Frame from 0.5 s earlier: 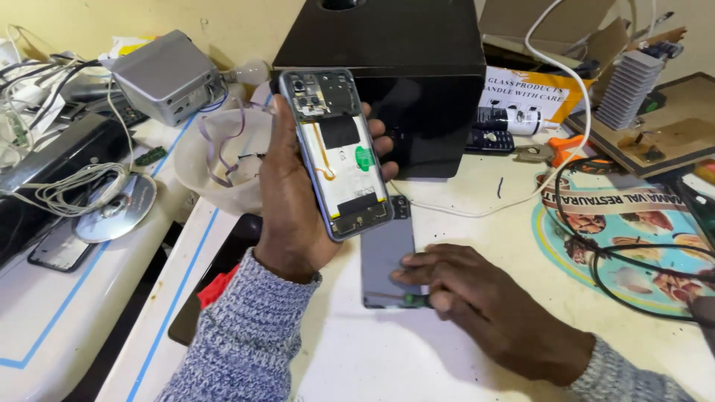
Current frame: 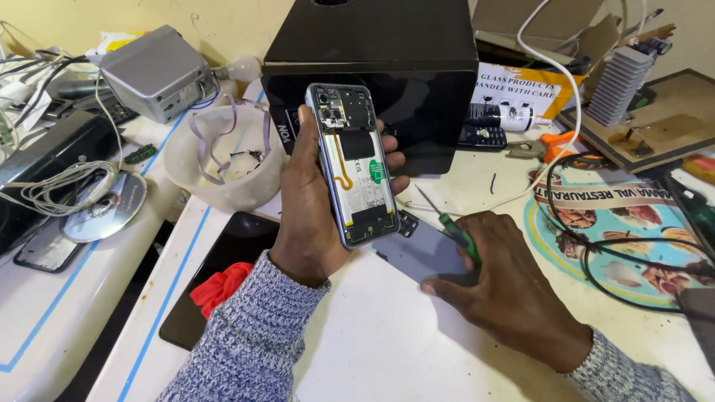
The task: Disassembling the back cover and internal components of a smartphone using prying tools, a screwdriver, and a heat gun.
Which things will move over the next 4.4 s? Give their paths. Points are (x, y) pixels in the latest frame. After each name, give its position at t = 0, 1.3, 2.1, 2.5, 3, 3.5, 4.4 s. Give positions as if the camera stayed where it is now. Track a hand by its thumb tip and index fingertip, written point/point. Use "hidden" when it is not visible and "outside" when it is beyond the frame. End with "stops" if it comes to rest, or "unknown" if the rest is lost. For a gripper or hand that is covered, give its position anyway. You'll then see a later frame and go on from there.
opened smartphone with exposed battery: (353, 164) (435, 230) (439, 233) (447, 240) (442, 242) (437, 238) (430, 235)
grey phone back cover: (425, 250) (501, 249) stops
green-handled screwdriver: (454, 230) (553, 204) (545, 213) (547, 216) (539, 215) (534, 216) (523, 222)
left hand: (300, 111)/(382, 124) (409, 174)/(473, 203) (421, 176)/(475, 212) (432, 182)/(480, 228) (432, 183)/(473, 226) (423, 178)/(471, 230) (422, 175)/(463, 223)
right hand: (426, 281)/(452, 242) (546, 212)/(552, 189) (537, 223)/(532, 202) (537, 223)/(535, 210) (539, 221)/(531, 214) (530, 217)/(521, 209) (520, 215)/(513, 210)

